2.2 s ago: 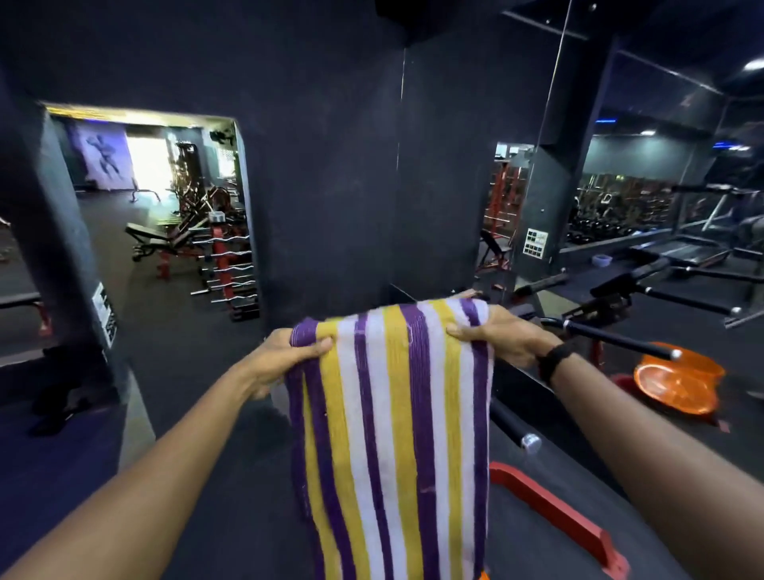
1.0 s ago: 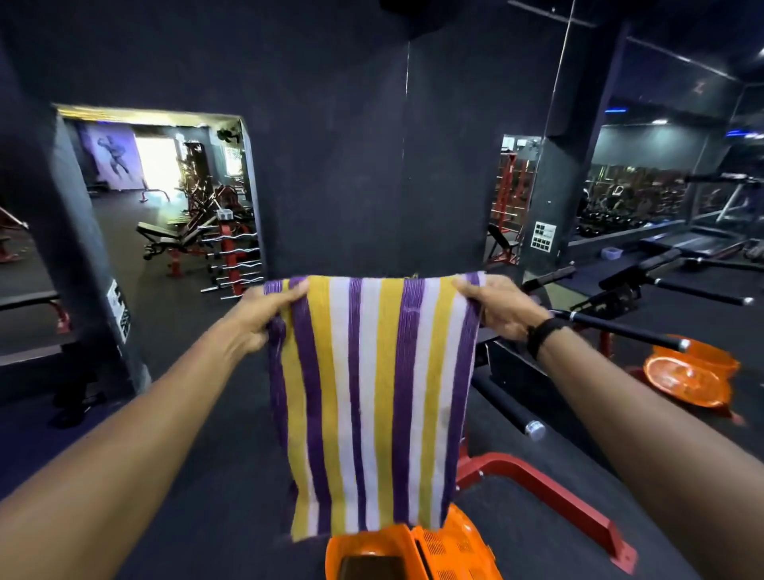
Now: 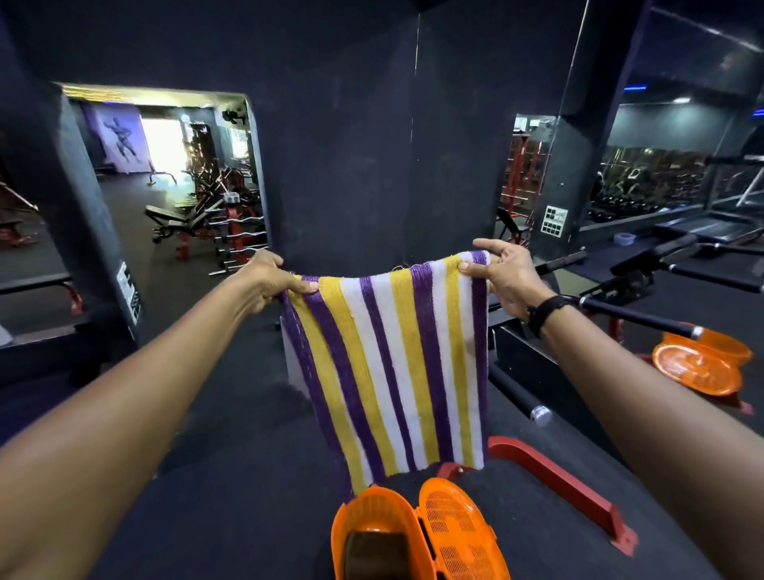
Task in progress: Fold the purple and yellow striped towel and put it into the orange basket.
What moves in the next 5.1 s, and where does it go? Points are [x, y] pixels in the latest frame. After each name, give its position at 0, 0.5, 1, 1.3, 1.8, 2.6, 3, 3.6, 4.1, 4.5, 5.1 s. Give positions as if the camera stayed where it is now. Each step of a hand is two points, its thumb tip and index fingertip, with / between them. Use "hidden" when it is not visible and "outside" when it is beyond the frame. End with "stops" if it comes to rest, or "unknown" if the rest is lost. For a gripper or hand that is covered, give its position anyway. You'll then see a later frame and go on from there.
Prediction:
purple and yellow striped towel: [392, 368] [389, 379] [391, 331] [391, 307] [385, 335] [385, 359] [391, 348] [406, 314] [436, 304] [478, 356] [433, 467]
left hand: [321, 289]/[304, 273] [321, 274]/[317, 265] [331, 212]/[325, 202] [338, 274]/[336, 284] [329, 271]/[325, 279] [324, 287]/[308, 291] [380, 251]/[383, 276] [378, 224]/[383, 217] [322, 285]/[322, 297] [347, 344]/[334, 331] [340, 435]/[335, 428]
right hand: [461, 271]/[470, 246] [465, 281]/[481, 274] [483, 235]/[479, 221] [461, 288]/[457, 284] [458, 278]/[456, 271] [454, 288]/[470, 283] [372, 282]/[385, 274] [420, 344]/[410, 298] [483, 266]/[479, 258] [455, 310]/[468, 306] [427, 438]/[438, 434]

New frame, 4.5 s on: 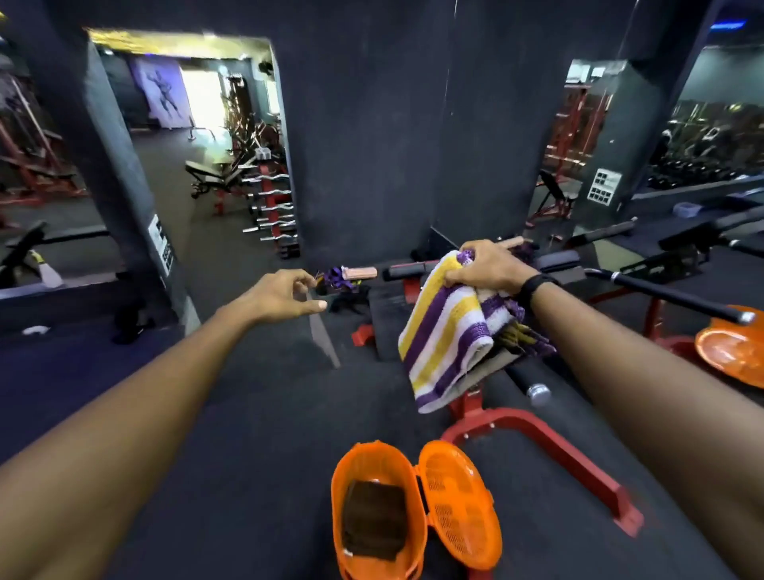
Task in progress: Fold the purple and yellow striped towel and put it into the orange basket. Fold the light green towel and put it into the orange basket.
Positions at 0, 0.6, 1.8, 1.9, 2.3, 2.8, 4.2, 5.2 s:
purple and yellow striped towel: [460, 329] [419, 436] [369, 479] [369, 479] [369, 479] hidden hidden hidden
left hand: [324, 306]/[315, 293] [332, 396]/[328, 389] [354, 407]/[352, 393] [353, 383]/[351, 369] [368, 278]/[361, 259] [478, 180]/[470, 155] unknown
right hand: [442, 278]/[459, 274] [417, 407]/[429, 404] [402, 416]/[411, 409] [402, 389]/[412, 381] [431, 286]/[443, 273] [617, 201]/[648, 174] unknown

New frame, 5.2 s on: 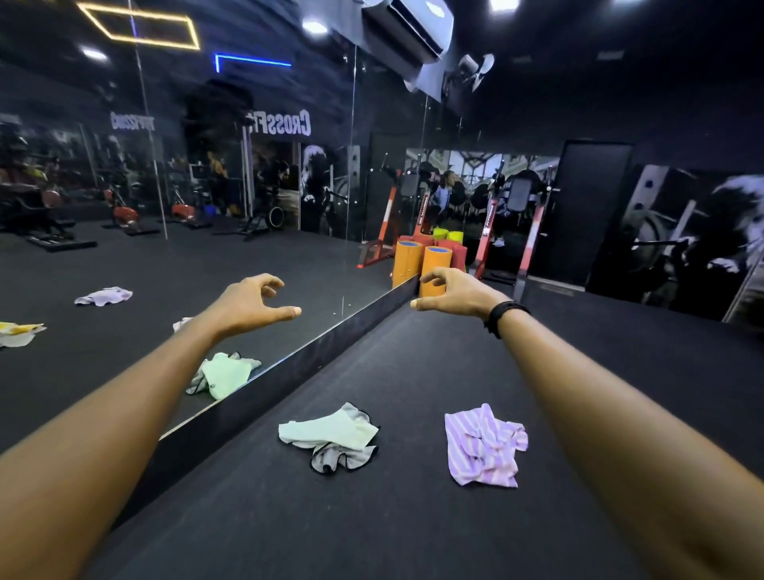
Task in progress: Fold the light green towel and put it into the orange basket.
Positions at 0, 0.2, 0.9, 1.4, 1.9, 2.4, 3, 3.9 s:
light green towel: [331, 429] [331, 429] [331, 429] [331, 429] [331, 429] [331, 426] [341, 385] [334, 252]
left hand: [301, 311]/[286, 289] [317, 290]/[306, 274] [341, 255]/[332, 249] [331, 296]/[325, 294] [330, 355]/[326, 355] [336, 408]/[332, 408] [336, 367]/[332, 366] [303, 230]/[292, 224]
right hand: [411, 304]/[421, 282] [407, 288]/[417, 273] [388, 251]/[393, 246] [366, 293]/[372, 291] [361, 358]/[366, 358] [363, 421]/[366, 418] [352, 366]/[351, 367] [322, 216]/[320, 216]

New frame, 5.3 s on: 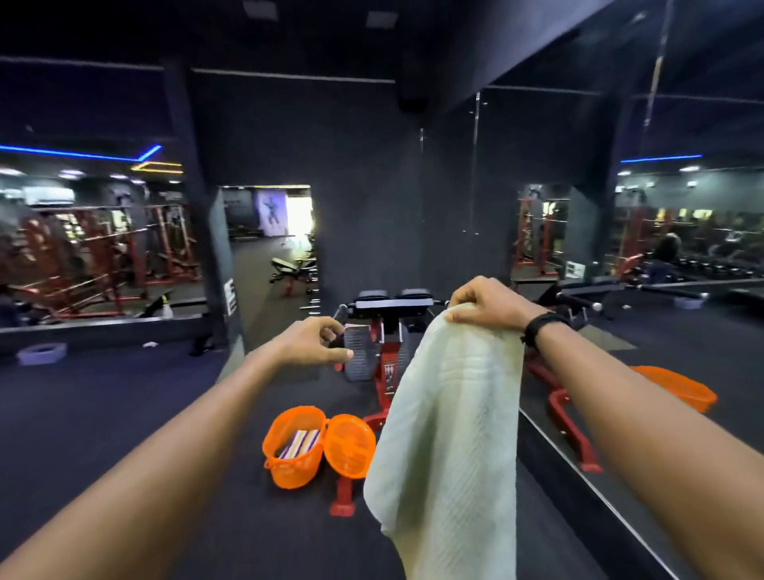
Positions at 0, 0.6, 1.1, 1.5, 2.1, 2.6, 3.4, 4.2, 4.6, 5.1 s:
light green towel: [451, 448] [369, 376] [304, 334] [292, 319] [275, 304] [283, 299] [282, 302] [281, 290] [286, 282] [283, 282]
left hand: [350, 353]/[341, 334] [285, 316]/[281, 311] [279, 297]/[276, 297] [259, 270]/[246, 277] [274, 248]/[277, 254] [266, 250]/[265, 253] [259, 258]/[254, 260] [258, 246]/[261, 249] stops
right hand: [447, 317]/[451, 323] [328, 295]/[327, 296] [289, 257]/[289, 259] [294, 251]/[293, 251] [277, 249]/[277, 247] [276, 252]/[285, 252] [285, 256]/[287, 251] [285, 250]/[285, 248] [287, 245]/[290, 242] [287, 247]/[291, 243]

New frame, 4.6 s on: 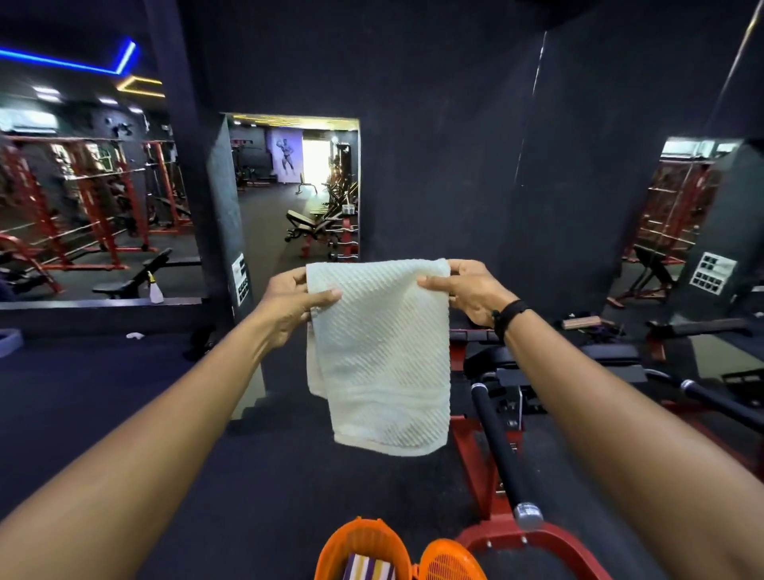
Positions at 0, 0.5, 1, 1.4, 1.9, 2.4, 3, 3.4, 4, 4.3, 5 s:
light green towel: [382, 355] [374, 356] [378, 375] [389, 277] [373, 319] [388, 325] [405, 291] [397, 329] [390, 399] [389, 462] [336, 576]
left hand: [337, 296]/[328, 280] [335, 302]/[325, 279] [339, 318]/[331, 318] [347, 278]/[344, 283] [338, 295]/[314, 269] [349, 314]/[335, 289] [357, 288]/[352, 276] [341, 327]/[327, 312] [299, 403]/[293, 387] [294, 446]/[291, 433] [314, 559]/[313, 538]
right hand: [419, 285]/[425, 274] [420, 293]/[430, 278] [425, 312]/[439, 303] [422, 272]/[422, 261] [420, 305]/[426, 258] [435, 304]/[432, 276] [445, 279]/[438, 265] [423, 297]/[420, 283] [388, 382]/[398, 371] [393, 446]/[406, 438] [391, 567]/[405, 549]

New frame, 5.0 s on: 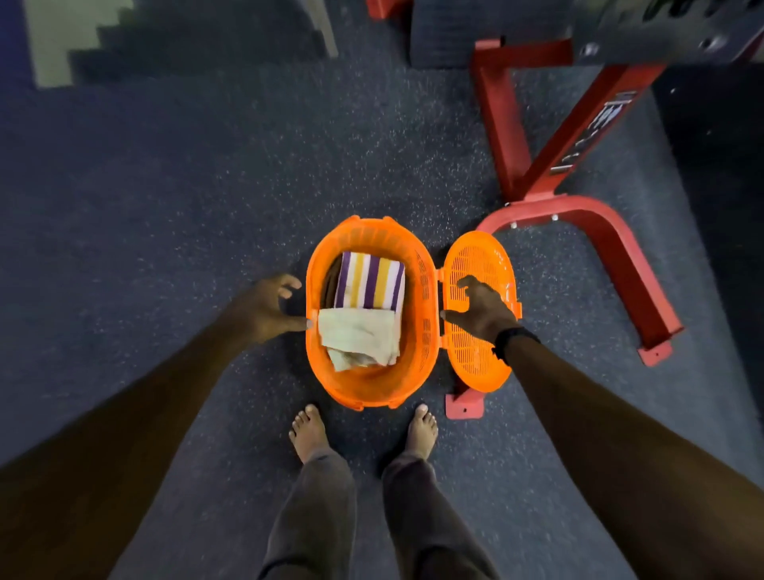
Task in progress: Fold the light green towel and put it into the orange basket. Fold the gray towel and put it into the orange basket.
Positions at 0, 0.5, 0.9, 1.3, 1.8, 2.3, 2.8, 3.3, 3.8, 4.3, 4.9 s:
left hand: [315, 327]/[300, 285] [287, 170]/[260, 89] unknown
right hand: [443, 314]/[459, 283] [473, 126]/[495, 86] unknown

